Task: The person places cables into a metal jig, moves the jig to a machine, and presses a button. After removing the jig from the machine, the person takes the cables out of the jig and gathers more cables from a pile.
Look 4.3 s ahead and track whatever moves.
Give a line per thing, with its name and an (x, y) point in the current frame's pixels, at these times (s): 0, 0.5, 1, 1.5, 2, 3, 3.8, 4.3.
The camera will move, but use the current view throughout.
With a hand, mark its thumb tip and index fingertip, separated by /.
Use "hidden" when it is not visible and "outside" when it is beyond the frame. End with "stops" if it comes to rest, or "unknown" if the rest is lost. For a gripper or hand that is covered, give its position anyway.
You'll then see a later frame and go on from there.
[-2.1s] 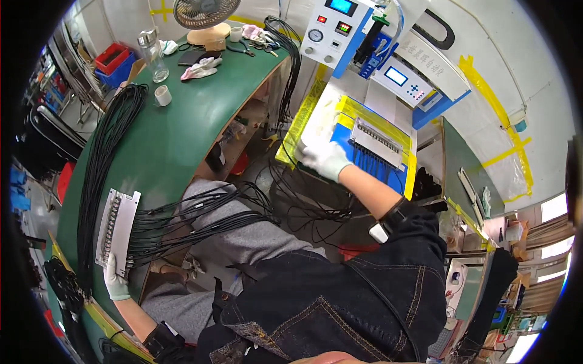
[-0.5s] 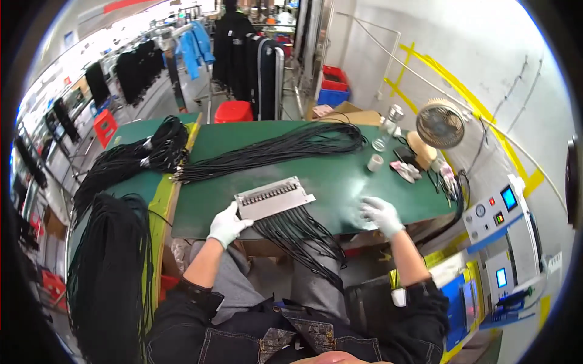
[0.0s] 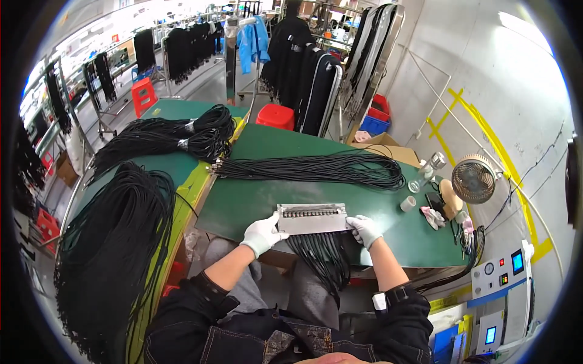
hinged metal jig: (312, 218) (293, 219) (288, 223) (286, 222) (285, 224) (285, 224) (284, 233) (283, 234)
bundle of black cables: (324, 255) (324, 256) (317, 255) (323, 249) (342, 267) (307, 173) hidden hidden
left hand: (284, 237)/(276, 211) (208, 199)/(221, 182) (277, 242)/(275, 210) (278, 241)/(279, 210) (310, 276)/(323, 248) (240, 176)/(240, 183) (191, 230)/(178, 216) (145, 209)/(122, 185)
right hand: (346, 218)/(350, 226) (353, 275)/(343, 264) (312, 277)/(305, 264) (319, 259)/(308, 262) (325, 290)/(317, 289) (365, 188)/(367, 167) (321, 228)/(325, 204) (322, 229)/(326, 205)

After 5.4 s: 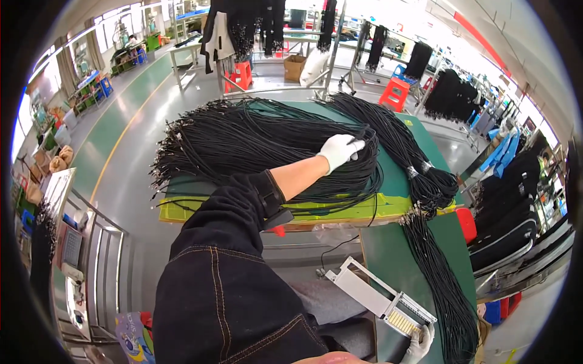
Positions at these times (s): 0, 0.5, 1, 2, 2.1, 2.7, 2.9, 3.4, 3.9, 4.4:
bundle of black cables: hidden (328, 133) (327, 133) (305, 110) (307, 129) (315, 132) (319, 173) (321, 169) (330, 176) (342, 194)
left hand: (362, 146)/(356, 150) (346, 140)/(348, 142) (346, 143)/(348, 143) (332, 106)/(328, 115) (336, 111)/(332, 118) (356, 137)/(355, 141) (354, 227)/(349, 218) (313, 180)/(319, 174) (260, 119)/(268, 116) (266, 88)/(270, 85)
right hand: (415, 330)/(425, 325) (415, 331)/(421, 326) (415, 331)/(421, 326) (453, 331)/(454, 324) (454, 320)/(455, 311) (401, 268)/(394, 256) (356, 224)/(343, 219) (379, 198)/(371, 212) (464, 289)/(450, 285) (458, 321)/(450, 315)

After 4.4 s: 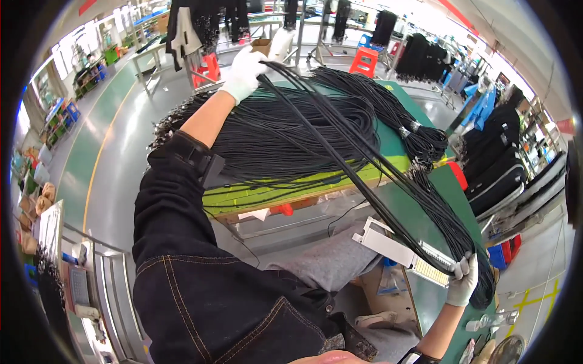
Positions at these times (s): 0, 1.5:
bundle of black cables: (355, 155) (446, 328)
left hand: (257, 68)/(261, 65) (393, 239)/(398, 227)
right hand: (477, 254)/(469, 249) (430, 286)/(437, 280)

